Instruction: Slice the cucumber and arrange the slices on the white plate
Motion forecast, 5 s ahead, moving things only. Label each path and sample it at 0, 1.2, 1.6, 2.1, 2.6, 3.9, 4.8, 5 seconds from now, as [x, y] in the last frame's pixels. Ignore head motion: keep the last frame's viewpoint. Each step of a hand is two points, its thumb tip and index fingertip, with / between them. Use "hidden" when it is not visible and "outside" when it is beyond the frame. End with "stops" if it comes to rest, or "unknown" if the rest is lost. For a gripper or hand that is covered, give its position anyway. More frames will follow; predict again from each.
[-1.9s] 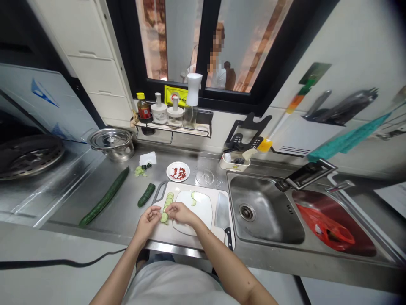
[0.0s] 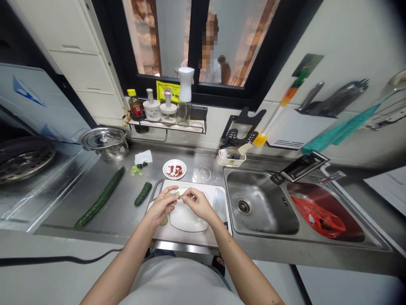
thin cucumber slice: [180, 197] [189, 190] [190, 192] stops
left hand: [180, 195]/[178, 187] [188, 190]/[186, 187] [186, 195]/[187, 192] stops
right hand: [183, 197]/[183, 198] [194, 188]/[193, 189] [195, 192]/[193, 193] [194, 193]/[193, 194] [194, 193]/[193, 193] [195, 195]/[195, 195] stops

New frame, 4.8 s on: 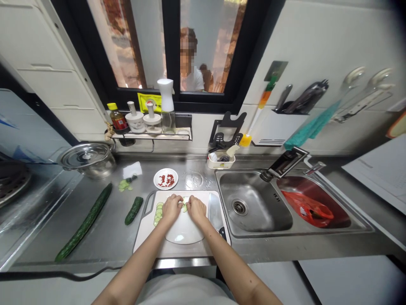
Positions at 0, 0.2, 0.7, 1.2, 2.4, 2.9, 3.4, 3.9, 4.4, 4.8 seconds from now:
thin cucumber slice: hidden hidden hidden hidden hidden [157, 236] [157, 235] [158, 235] [159, 235] [161, 229]
left hand: [181, 203]/[182, 201] [182, 203]/[182, 201] [181, 203]/[182, 201] [182, 203]/[183, 201] [180, 204]/[181, 201] [161, 208]/[161, 205] [156, 235]/[153, 230] [157, 235]/[156, 233] [157, 234]/[158, 234] [161, 226]/[162, 223]
right hand: [189, 203]/[189, 202] [189, 203]/[189, 202] [188, 203]/[189, 202] [188, 203]/[189, 202] [189, 203]/[188, 203] [200, 202]/[198, 205] [202, 211]/[200, 215] [198, 220]/[196, 225] [197, 225]/[195, 230] [189, 229]/[186, 225]

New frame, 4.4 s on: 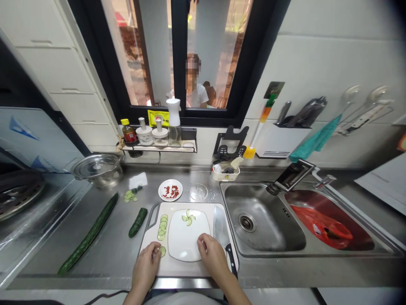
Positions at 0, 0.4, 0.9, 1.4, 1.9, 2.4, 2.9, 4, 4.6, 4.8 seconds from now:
thin cucumber slice: [162, 251] [164, 243] [185, 239] [191, 242] [194, 240] [198, 237] [201, 232] [200, 230] stops
left hand: [159, 249]/[160, 249] [165, 241]/[165, 237] [187, 241]/[185, 235] [190, 236]/[190, 244] [195, 234]/[191, 236] [199, 234]/[195, 228] [200, 230]/[199, 224] [199, 229]/[200, 227] stops
right hand: [201, 240]/[199, 246] [193, 245]/[190, 240] [187, 238]/[186, 242] [194, 240]/[190, 241] [197, 239]/[196, 243] [201, 237]/[200, 241] [204, 233]/[204, 238] [204, 239]/[202, 234] stops

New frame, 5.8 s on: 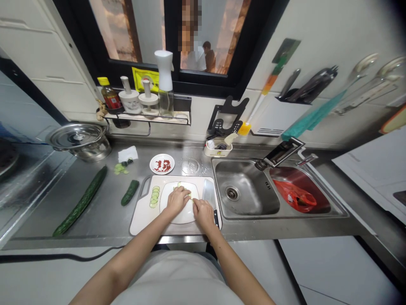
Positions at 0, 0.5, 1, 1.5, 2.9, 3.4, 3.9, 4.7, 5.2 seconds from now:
thin cucumber slice: [153, 205] [153, 205] [153, 205] [153, 205] [154, 202] [162, 198] [168, 188] [171, 184] [171, 185]
left hand: [189, 195]/[190, 193] [190, 196]/[190, 192] [189, 195]/[189, 192] [189, 195]/[190, 193] [151, 204]/[151, 205] [160, 199]/[157, 198] [161, 186]/[167, 186] [174, 185]/[168, 170] [174, 187]/[170, 172]
right hand: [195, 204]/[193, 202] [194, 203]/[194, 204] [194, 203]/[193, 204] [193, 204]/[193, 204] [197, 202]/[193, 202] [172, 196]/[170, 190] [172, 183]/[172, 187] [175, 183]/[175, 186] [176, 184]/[176, 186]

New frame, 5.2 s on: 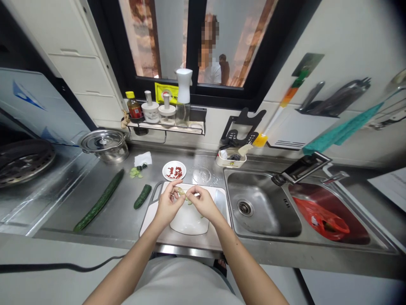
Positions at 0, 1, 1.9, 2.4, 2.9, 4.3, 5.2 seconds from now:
thin cucumber slice: [183, 194] [194, 203] [199, 206] stops
left hand: [185, 196]/[182, 181] [194, 203]/[192, 195] [194, 208]/[197, 207] [194, 209]/[197, 207] [194, 214]/[200, 211] [165, 207]/[167, 202] [164, 204]/[163, 203]
right hand: [187, 193]/[187, 196] [197, 202]/[196, 205] [203, 205]/[202, 206] [204, 205]/[203, 204] [207, 206]/[207, 205] [208, 209]/[205, 211] [200, 208]/[197, 210]

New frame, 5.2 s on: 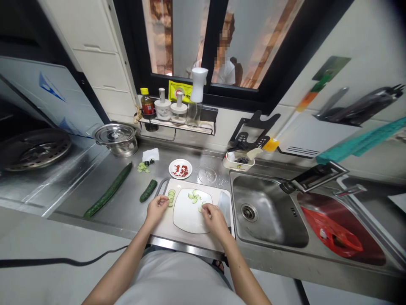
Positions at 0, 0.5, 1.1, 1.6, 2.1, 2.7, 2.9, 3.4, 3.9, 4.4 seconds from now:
thin cucumber slice: [169, 202] [183, 205] [185, 206] [188, 202] [188, 201] [191, 210] [191, 215] [190, 219] stops
left hand: [169, 201]/[168, 200] [183, 205]/[182, 200] [183, 200]/[184, 197] [189, 202]/[187, 194] [189, 203]/[186, 193] [193, 211]/[192, 203] [193, 214]/[192, 208] [187, 217]/[190, 214] stops
right hand: [205, 208]/[201, 209] [186, 205]/[184, 206] [188, 204]/[186, 205] [190, 205]/[189, 205] [191, 206]/[190, 209] [193, 214]/[192, 217] [193, 219]/[191, 222] [195, 222]/[193, 223] [194, 227]/[192, 227] [194, 227]/[193, 227]

